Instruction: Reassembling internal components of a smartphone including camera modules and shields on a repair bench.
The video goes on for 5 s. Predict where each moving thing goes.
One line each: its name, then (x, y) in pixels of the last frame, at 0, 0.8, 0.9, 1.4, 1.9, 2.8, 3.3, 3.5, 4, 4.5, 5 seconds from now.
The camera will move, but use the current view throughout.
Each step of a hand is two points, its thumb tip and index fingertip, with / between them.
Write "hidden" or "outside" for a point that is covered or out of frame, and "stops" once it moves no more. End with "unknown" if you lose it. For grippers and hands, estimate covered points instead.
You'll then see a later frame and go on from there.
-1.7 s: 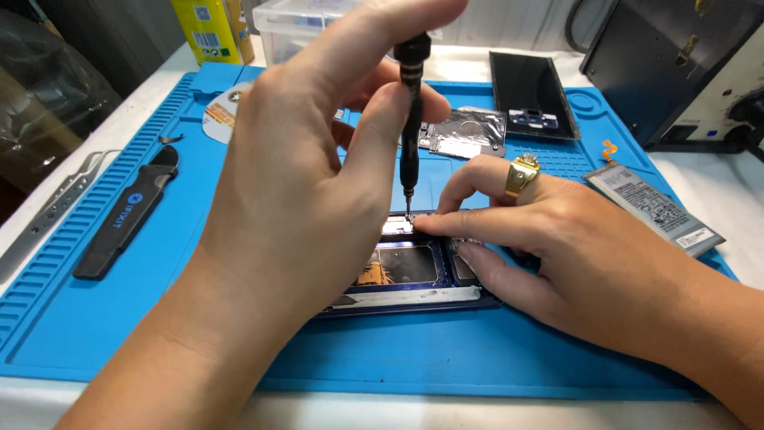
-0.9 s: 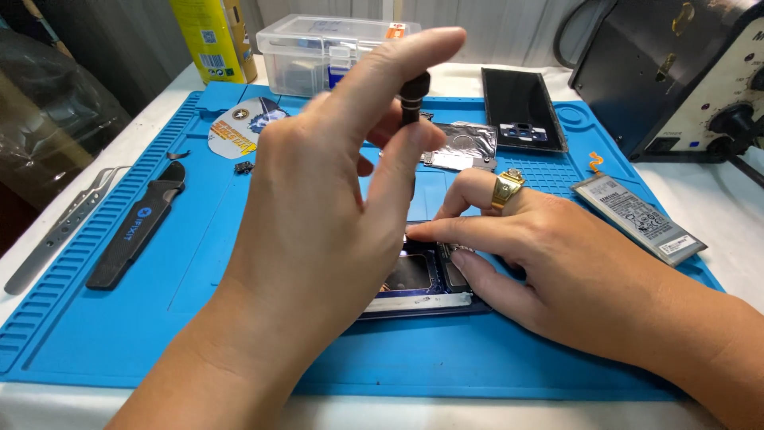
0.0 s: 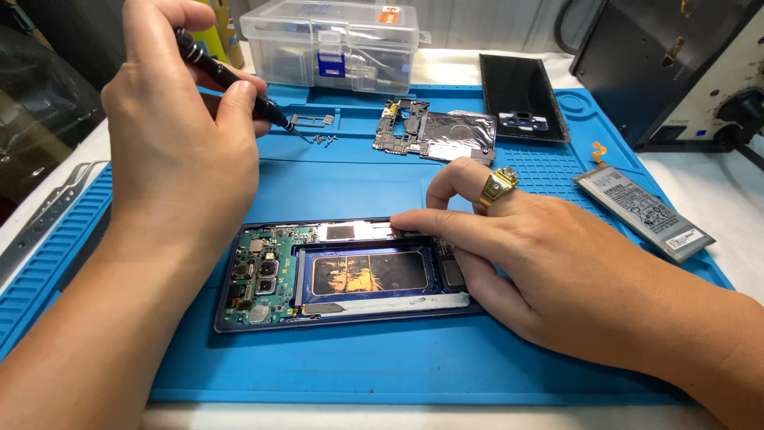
black precision screwdriver: (236, 86) (343, 129) (351, 144) (362, 166) (352, 133) (426, 115) (425, 113) (423, 112) (440, 121) (426, 123) (432, 125)
tiny screw: (310, 142) (449, 185) (450, 189) (458, 208) (432, 202) (420, 223) (424, 221) (424, 221) hidden hidden hidden
left hand: (243, 73)/(203, 13) (343, 117)/(275, 42) (358, 140)/(298, 64) (362, 161)/(304, 90) (367, 133)/(303, 32) (463, 117)/(476, 13) (460, 104)/(471, 14) (446, 99)/(461, 15) (472, 120)/(492, 20) (454, 117)/(465, 23) (445, 122)/(461, 11)
right hand: (469, 250)/(407, 227) (456, 238)/(445, 204) (455, 239)/(449, 212) (465, 231)/(464, 228) (454, 243)/(449, 215) (450, 244)/(441, 234) (451, 241)/(437, 232) (449, 241)/(436, 232) (454, 244)/(446, 235) (453, 245)/(438, 235) (452, 244)/(438, 236)

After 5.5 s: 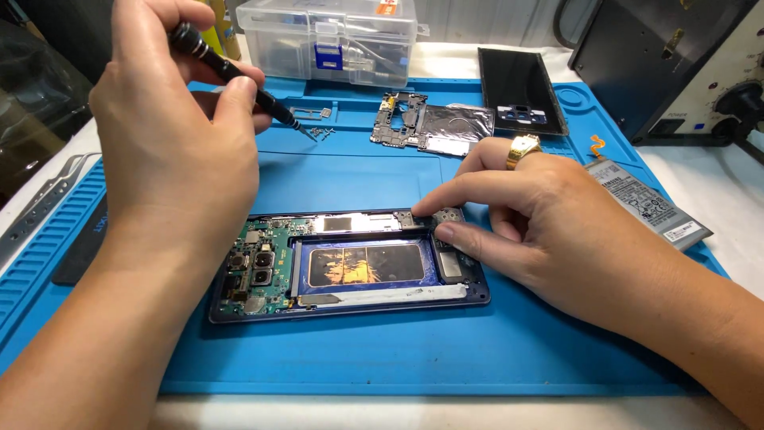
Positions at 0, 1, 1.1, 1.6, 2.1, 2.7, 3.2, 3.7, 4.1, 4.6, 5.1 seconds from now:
black precision screwdriver: (242, 86) (358, 152) (362, 155) (366, 150) (408, 132) (448, 120) (462, 124) (457, 119) (458, 123) (293, 55) (262, 77)
tiny screw: (316, 140) (456, 192) (458, 194) (454, 200) (432, 227) hidden hidden hidden hidden hidden hidden
left hand: (244, 72)/(206, 11) (343, 155)/(305, 79) (347, 157)/(310, 82) (367, 147)/(328, 67) (416, 154)/(382, 25) (456, 135)/(463, 12) (471, 97)/(490, 11) (463, 111)/(487, 12) (480, 127)/(502, 18) (309, 39)/(277, 17) (261, 52)/(243, 17)
right hand: (444, 235)/(421, 226) (455, 217)/(452, 201) (458, 215)/(455, 207) (458, 222)/(455, 210) (466, 225)/(448, 216) (468, 223)/(452, 220) (464, 221)/(450, 218) (464, 222)/(453, 220) (465, 222)/(457, 224) (464, 221)/(445, 217) (463, 216)/(440, 208)

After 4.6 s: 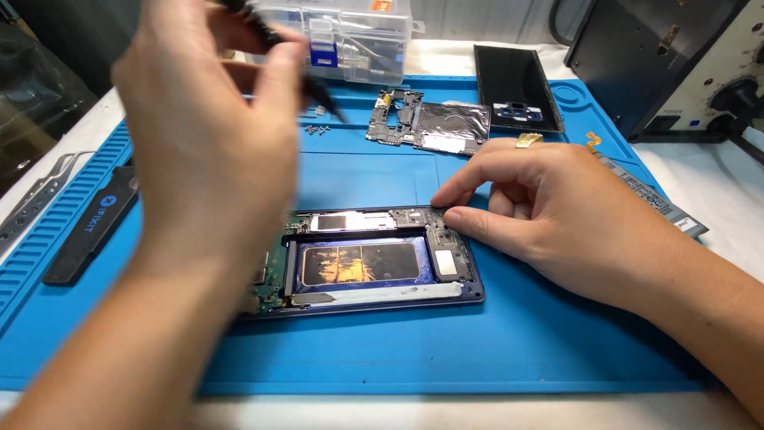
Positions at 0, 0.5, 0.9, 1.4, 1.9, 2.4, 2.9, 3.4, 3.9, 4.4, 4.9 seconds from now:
black precision screwdriver: (281, 54) (250, 76) (250, 76) (343, 137) (356, 155) (353, 154) (358, 153) (403, 116) (410, 116) (450, 125) (456, 117)
tiny screw: hidden (307, 132) (307, 130) (447, 183) (450, 195) (453, 193) (450, 194) (438, 207) (439, 214) (436, 214) hidden
left hand: (296, 37)/(263, 14) (249, 51)/(229, 15) (248, 55)/(226, 11) (332, 119)/(286, 59) (343, 140)/(298, 81) (341, 139)/(292, 80) (348, 135)/(307, 78) (421, 105)/outside (432, 108)/outside (466, 88)/outside (484, 79)/outside
right hand: (457, 220)/(439, 217) (456, 215)/(433, 207) (456, 213)/(435, 205) (447, 214)/(441, 191) (455, 214)/(456, 210) (453, 214)/(457, 211) (453, 218)/(454, 205) (454, 241)/(443, 208) (453, 243)/(448, 228) (459, 215)/(452, 224) (455, 210)/(452, 222)

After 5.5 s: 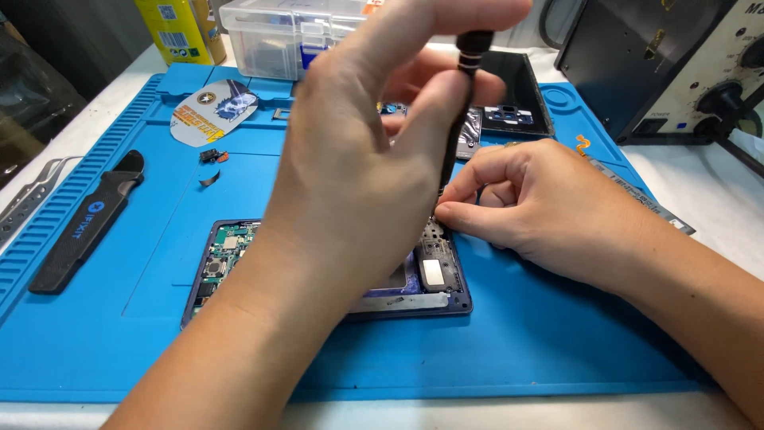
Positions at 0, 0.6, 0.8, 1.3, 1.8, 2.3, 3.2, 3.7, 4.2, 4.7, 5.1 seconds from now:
black precision screwdriver: (456, 125) (452, 121) (454, 104) (447, 108) (447, 118) (463, 110) (267, 68) (261, 71) (336, 146) (343, 155) (343, 156)
tiny screw: hidden hidden hidden hidden hidden hidden (320, 130) (317, 130) (431, 189) (437, 197) (438, 199)
left hand: (468, 83)/(503, 2) (475, 96)/(499, 10) (490, 99)/(500, 6) (482, 106)/(494, 7) (472, 108)/(489, 5) (476, 119)/(516, 14) (266, 51)/outside (256, 51)/(231, 3) (326, 138)/(276, 77) (328, 143)/(281, 82) (338, 139)/(285, 83)
right hand: (447, 216)/(447, 227) (446, 217)/(445, 227) (447, 217)/(448, 230) (446, 214)/(445, 227) (446, 215)/(444, 227) (450, 217)/(446, 229) (448, 208)/(432, 211) (450, 204)/(433, 204) (440, 219)/(436, 203) (443, 216)/(443, 209) (445, 218)/(447, 214)

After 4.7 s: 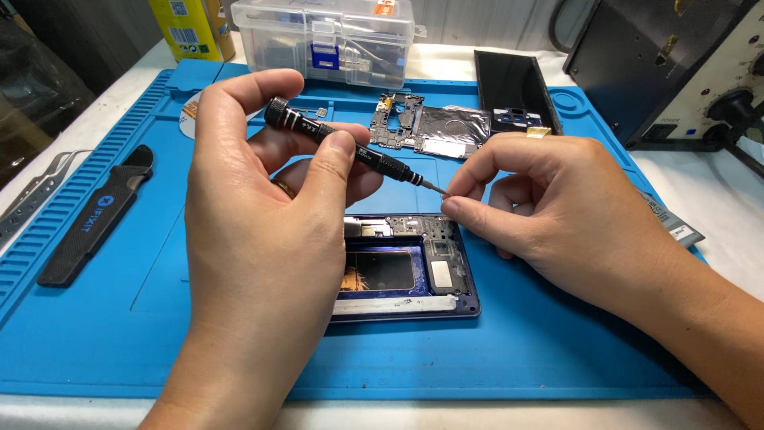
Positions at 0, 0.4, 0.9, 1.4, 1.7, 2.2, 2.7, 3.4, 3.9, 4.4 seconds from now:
black precision screwdriver: (356, 152) (357, 153) (364, 153) (383, 143) (415, 150) (458, 147) (510, 104) (498, 130) (486, 129) (482, 115)
tiny screw: (448, 196) (448, 198) (452, 199) (442, 232) (447, 246) hidden hidden hidden hidden hidden
left hand: (341, 140)/(296, 77) (352, 136)/(300, 78) (361, 138)/(307, 78) (369, 139)/(321, 77) (383, 162)/(344, 96) (409, 147)/(384, 67) (454, 157)/(450, 68) (485, 179)/(510, 76) (498, 160)/(534, 34) (464, 120)/outside
right hand: (453, 215)/(453, 209) (455, 218)/(457, 213) (450, 222)/(455, 216) (465, 221)/(447, 217) (466, 217)/(452, 225) (467, 223)/(457, 227) (477, 232)/(492, 236) (474, 234)/(475, 237) (461, 227)/(455, 218) (462, 228)/(447, 220)

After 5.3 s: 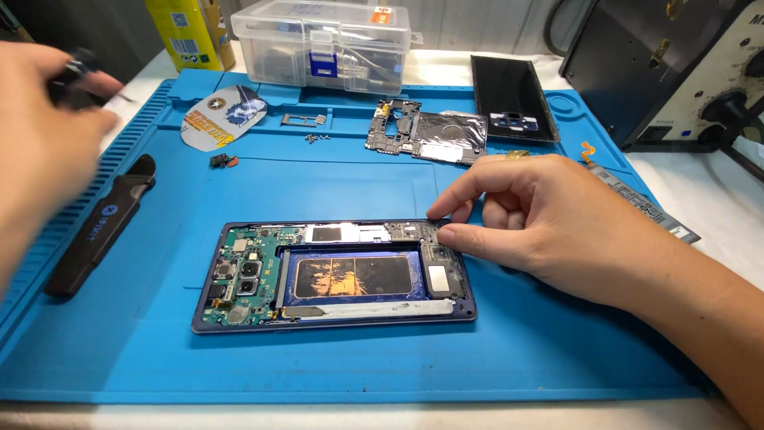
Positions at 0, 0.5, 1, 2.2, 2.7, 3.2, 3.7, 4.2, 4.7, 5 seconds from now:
black precision screwdriver: (72, 78) (9, 38) (227, 79) (259, 83) (350, 150) (361, 166) (363, 169) (385, 153) (432, 171) (470, 154)
tiny screw: hidden hidden hidden (327, 133) (439, 189) (449, 203) (447, 207) (449, 248) hidden hidden
left hand: (101, 108)/(104, 85) (55, 79)/(54, 64) (239, 49)/(251, 70) (271, 65)/(272, 69) (359, 136)/(372, 133) (361, 152)/(377, 149) (365, 156)/(378, 152) (385, 158)/(361, 112) (421, 163)/(391, 114) (405, 128)/(373, 74)
right hand: (449, 239)/(438, 224) (447, 239)/(435, 227) (448, 238)/(437, 226) (449, 235)/(438, 222) (450, 226)/(437, 201) (453, 218)/(452, 219) (453, 223)/(452, 223) (458, 230)/(444, 217) (464, 232)/(449, 232) (465, 229)/(493, 243)

